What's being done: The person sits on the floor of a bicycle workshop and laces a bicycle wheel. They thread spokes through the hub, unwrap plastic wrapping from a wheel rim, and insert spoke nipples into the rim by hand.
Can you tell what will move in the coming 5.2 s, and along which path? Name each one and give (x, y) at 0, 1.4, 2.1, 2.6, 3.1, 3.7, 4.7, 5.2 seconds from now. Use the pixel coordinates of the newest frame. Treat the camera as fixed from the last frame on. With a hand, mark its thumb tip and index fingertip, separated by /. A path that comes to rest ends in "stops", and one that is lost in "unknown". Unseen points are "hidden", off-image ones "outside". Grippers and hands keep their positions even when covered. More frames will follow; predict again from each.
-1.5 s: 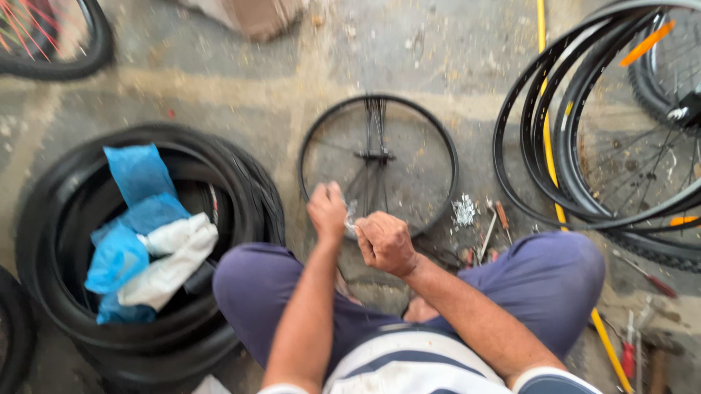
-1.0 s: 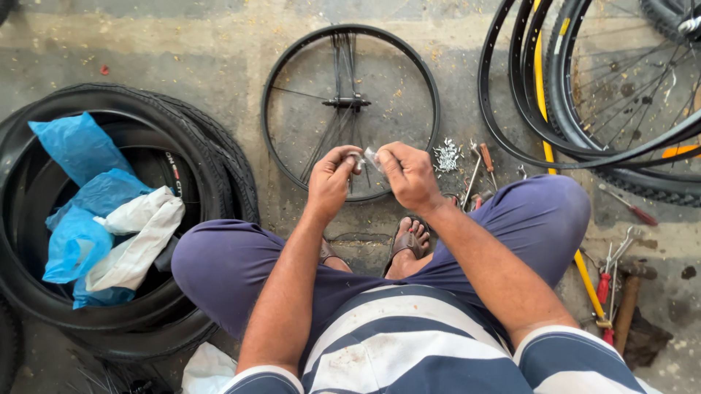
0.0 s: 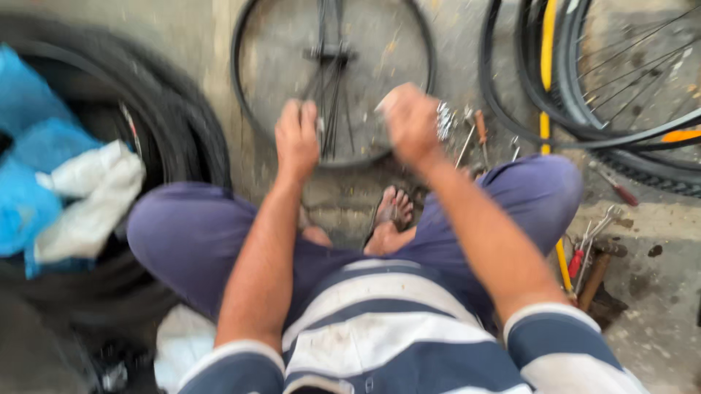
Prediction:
small clear plastic packet of spoke nipples: (386, 104) (455, 156) (446, 139) (435, 136) (414, 136) (345, 111) (30, 211) (48, 205)
left hand: (308, 107)/(309, 117) (301, 140)/(293, 133) (307, 135)/(301, 136) (304, 135)/(300, 137) (317, 139)/(317, 136) (336, 90)/(346, 100) (19, 205)/(1, 198) (46, 208)/(46, 200)
right hand: (391, 100)/(386, 106) (456, 145)/(463, 147) (454, 139)/(451, 128) (440, 134)/(437, 123) (420, 134)/(416, 126) (351, 134)/(342, 120) (386, 197)/(373, 162) (365, 193)/(353, 169)

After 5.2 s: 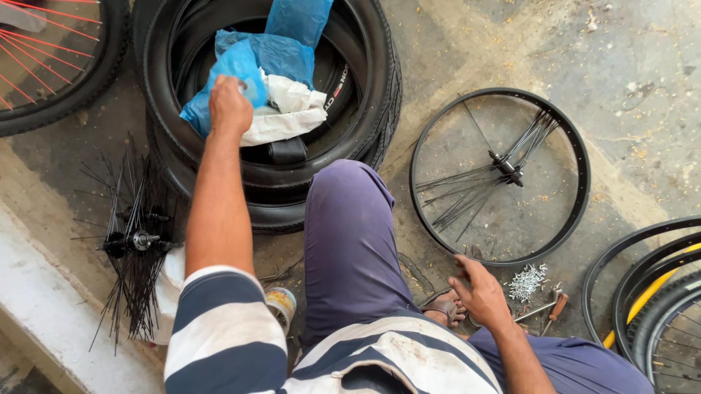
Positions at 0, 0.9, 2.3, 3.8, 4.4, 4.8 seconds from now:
small clear plastic packet of spoke nipples: (241, 85) (277, 206) hidden hidden hidden hidden
light blue plastic bag: (239, 72) (296, 197) (316, 193) (337, 209) (301, 177) (254, 114)
left hand: (239, 86)/(243, 81) (283, 204)/(299, 198) (318, 188)/(319, 170) (336, 222)/(333, 188) (252, 141)/(265, 136) (247, 128)/(237, 113)
right hand: (451, 280)/(457, 255) (322, 185)/(337, 184) (333, 204)/(329, 187) (344, 209)/(348, 203) (346, 216)/(348, 209) (342, 226)/(344, 217)

